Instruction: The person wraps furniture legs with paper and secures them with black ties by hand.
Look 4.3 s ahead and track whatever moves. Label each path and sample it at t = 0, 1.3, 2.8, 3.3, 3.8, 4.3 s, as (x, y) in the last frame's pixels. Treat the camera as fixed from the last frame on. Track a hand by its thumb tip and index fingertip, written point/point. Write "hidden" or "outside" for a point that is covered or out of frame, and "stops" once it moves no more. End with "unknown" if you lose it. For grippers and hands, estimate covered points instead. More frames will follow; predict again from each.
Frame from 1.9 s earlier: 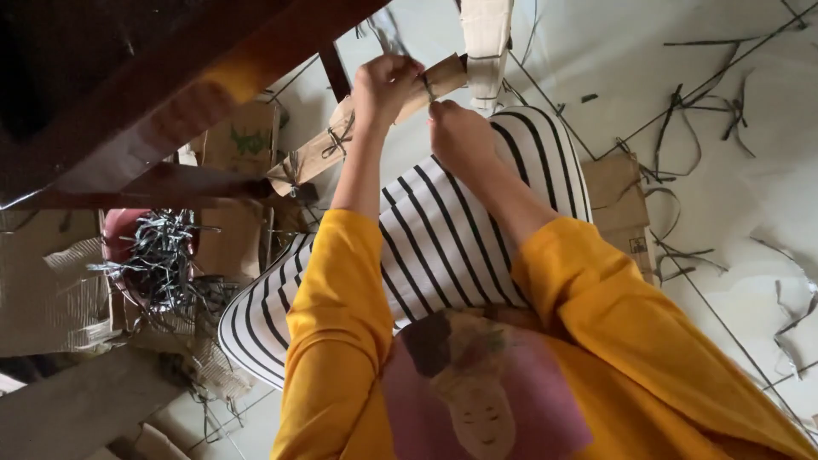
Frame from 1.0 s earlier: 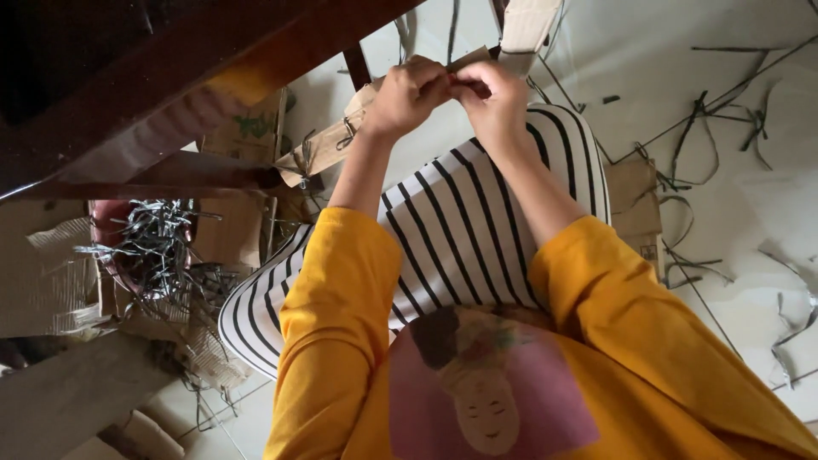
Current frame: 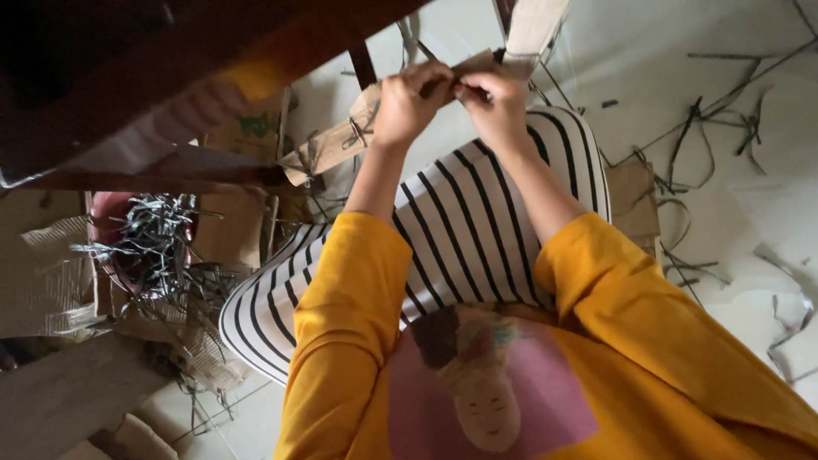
black plastic tie: (454, 82) (468, 94) stops
brown cardboard wrapping sheet: (238, 179) (238, 179) (238, 179) (238, 179) (179, 224) (145, 253)
left hand: (451, 77)/(453, 78) (236, 236)/(215, 229) (310, 218)/(291, 202) (257, 243)/(242, 229) (219, 255)/(222, 248) (148, 299)/(127, 308)
right hand: (457, 87)/(456, 83) (355, 175)/(333, 161) (304, 258)/(301, 260) (267, 231)/(238, 215) (223, 224)/(223, 224) (196, 210)/(191, 209)

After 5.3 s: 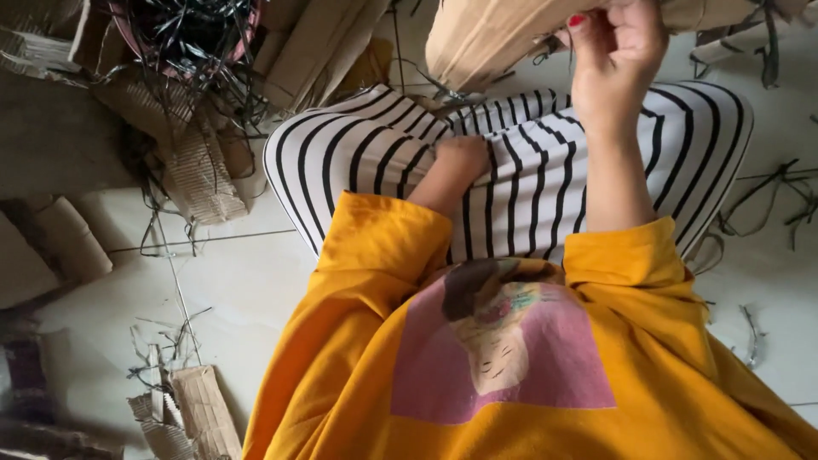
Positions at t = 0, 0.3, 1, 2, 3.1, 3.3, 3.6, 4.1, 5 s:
brown cardboard wrapping sheet: (498, 36) (495, 36) (486, 52) (478, 23) stops
thin black tie scrap: hidden (441, 87) (432, 93) (439, 126) (416, 69) (409, 67) (359, 43) hidden hidden
left hand: (481, 157)/(477, 154) (490, 114)/(452, 87) (463, 137)/(440, 107) (466, 166)/(453, 157) (375, 41)/(394, 65) (374, 57)/(381, 74) (286, 35)/(312, 46) (353, 60)/(304, 33) (292, 46)/(260, 18)
right hand: (572, 14)/outside (552, 21)/(563, 23) (549, 28)/(552, 24) (456, 122)/(466, 64) (579, 140)/(568, 140) (536, 169)/(527, 157) (393, 148)/(375, 115) (271, 3)/outside outside

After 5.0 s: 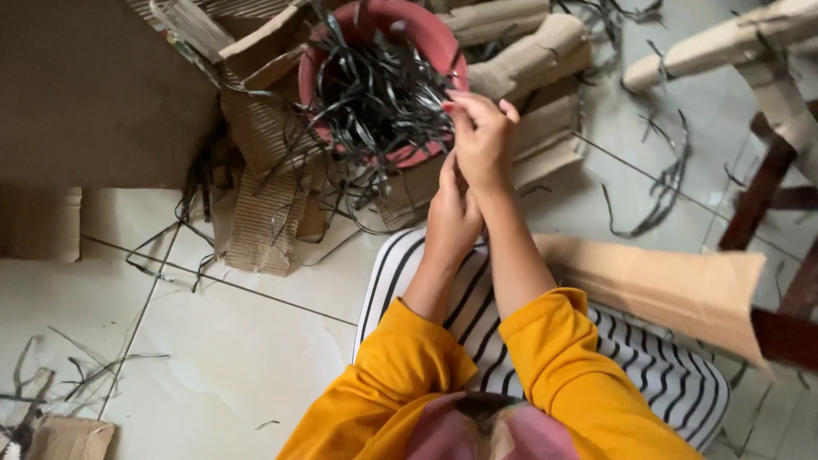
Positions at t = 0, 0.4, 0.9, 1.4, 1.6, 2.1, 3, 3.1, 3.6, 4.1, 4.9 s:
brown cardboard wrapping sheet: (658, 287) (658, 287) (658, 287) (658, 287) (658, 287) (654, 301) (610, 286) stops
black plastic tie: (437, 100) (529, 163) (619, 324) (737, 403) (767, 398) outside (672, 326) (672, 326) (668, 315) (720, 310) (688, 299)
left hand: (472, 190)/(454, 149) (511, 220)/(527, 218) (641, 313)/(629, 325) (666, 365)/(663, 360) (673, 356)/(681, 287) (686, 332)/(708, 285) (582, 182)/(588, 169) (582, 180)/(591, 169) (673, 217)/(683, 183) (695, 218)/(710, 220) (643, 277)/(624, 209)
right hand: (445, 105)/(443, 107) (541, 194)/(528, 194) (612, 342)/(609, 339) (771, 443)/(780, 432) (797, 432)/(805, 430) (811, 395)/(810, 396) (706, 295)/(718, 296) (705, 299)/(718, 295) (678, 301)/(684, 296) (692, 308)/(689, 312) (653, 326)/(670, 316)

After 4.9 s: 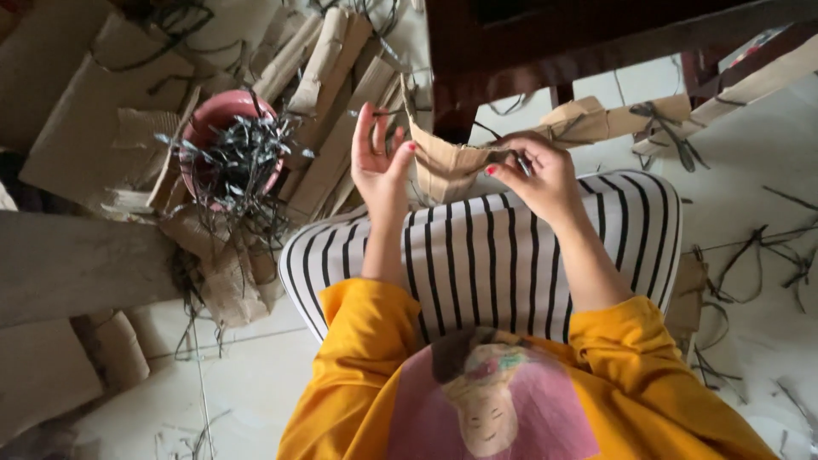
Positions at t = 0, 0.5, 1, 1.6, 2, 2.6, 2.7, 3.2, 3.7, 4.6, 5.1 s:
brown cardboard wrapping sheet: (447, 166) (448, 157) (449, 159) (445, 143) (451, 145) (455, 142) (452, 138) (450, 151) stops
black plastic tie: (483, 128) (473, 122) (481, 119) (467, 145) (478, 145) (486, 146) (483, 145) (464, 154) (454, 165) (461, 147) (471, 135)
left hand: (416, 142)/(363, 109) (424, 138)/(393, 141) (430, 157)/(427, 160) (451, 155)/(473, 171) (462, 147)/(483, 157) (477, 156)/(488, 150) (475, 157)/(483, 151) (441, 146)/(444, 143) (430, 157)/(429, 153) (430, 175)/(446, 174) (479, 168)/(474, 150)
right hand: (488, 169)/(498, 151) (467, 142)/(490, 146) (475, 152)/(484, 133) (446, 147)/(462, 112) (472, 156)/(478, 148) (483, 173)/(481, 164) (470, 183)/(478, 162) (478, 150)/(469, 158) (478, 155)/(470, 164) (483, 123)/(500, 127) (480, 122)/(508, 120)

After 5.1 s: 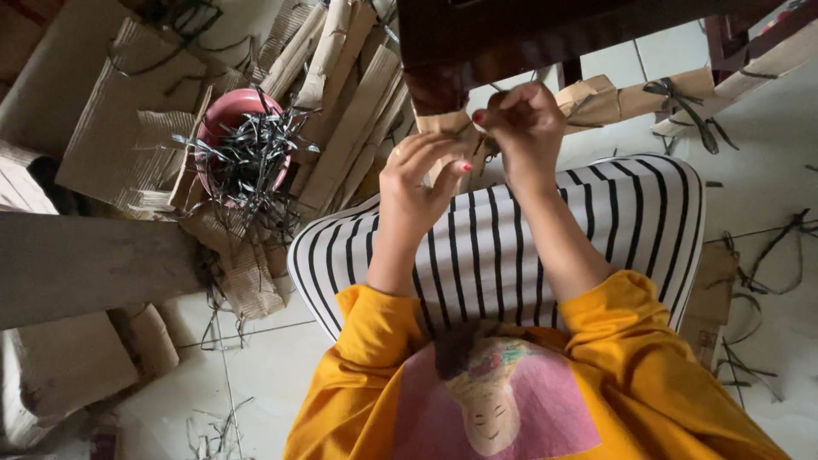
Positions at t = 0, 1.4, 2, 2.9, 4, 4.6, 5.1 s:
black plastic tie: (468, 128) (454, 138) (446, 143) (451, 154) (451, 142) stops
tangled bunch of black ties: (253, 156) (253, 156) (253, 156) (253, 156) (253, 156) (244, 160) (222, 165)
left hand: (471, 164)/(466, 145) (450, 140)/(443, 140) (443, 146)/(442, 148) (443, 163)/(427, 166) (378, 208)/(348, 189) (332, 189)/(293, 160) (305, 176)/(271, 167)
right hand: (475, 115)/(504, 111) (470, 143)/(459, 143) (464, 142)/(457, 147) (454, 157)/(459, 154) (294, 179)/(286, 175) (297, 142)/(290, 136) (295, 145)/(285, 142)

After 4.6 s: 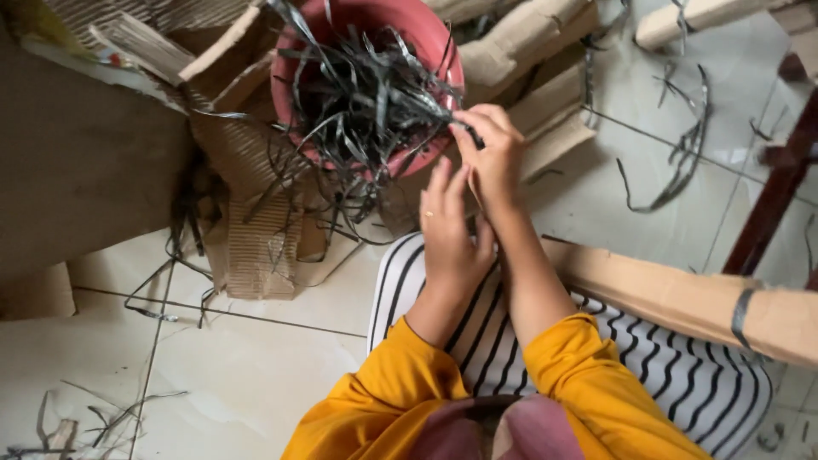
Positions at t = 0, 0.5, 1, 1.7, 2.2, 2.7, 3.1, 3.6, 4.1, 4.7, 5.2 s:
black plastic tie: (458, 124) (510, 174) (554, 264) (660, 352) (696, 397) (671, 357) (763, 345) (730, 277) (682, 262) (647, 245) (613, 296)
tangled bunch of black ties: (371, 100) (419, 146) (410, 163) (416, 140) stops
left hand: (479, 222)/(466, 167) (500, 219)/(481, 191) (490, 218)/(520, 218) (477, 269)/(517, 232) (703, 387)/(713, 384) (678, 346)/(678, 334) (652, 307)/(619, 256) (649, 304)/(631, 260) (619, 239)/(636, 230) (643, 274)/(649, 241) (573, 268)/(597, 276)
right hand: (453, 125)/(454, 115) (517, 177)/(524, 176) (614, 312)/(614, 324) (692, 361)/(702, 369) (705, 422)/(742, 380) (688, 382)/(691, 377) (779, 373)/(786, 375) (741, 287)/(740, 285) (699, 270)/(697, 264) (698, 271)/(691, 269) (657, 310)/(688, 304)

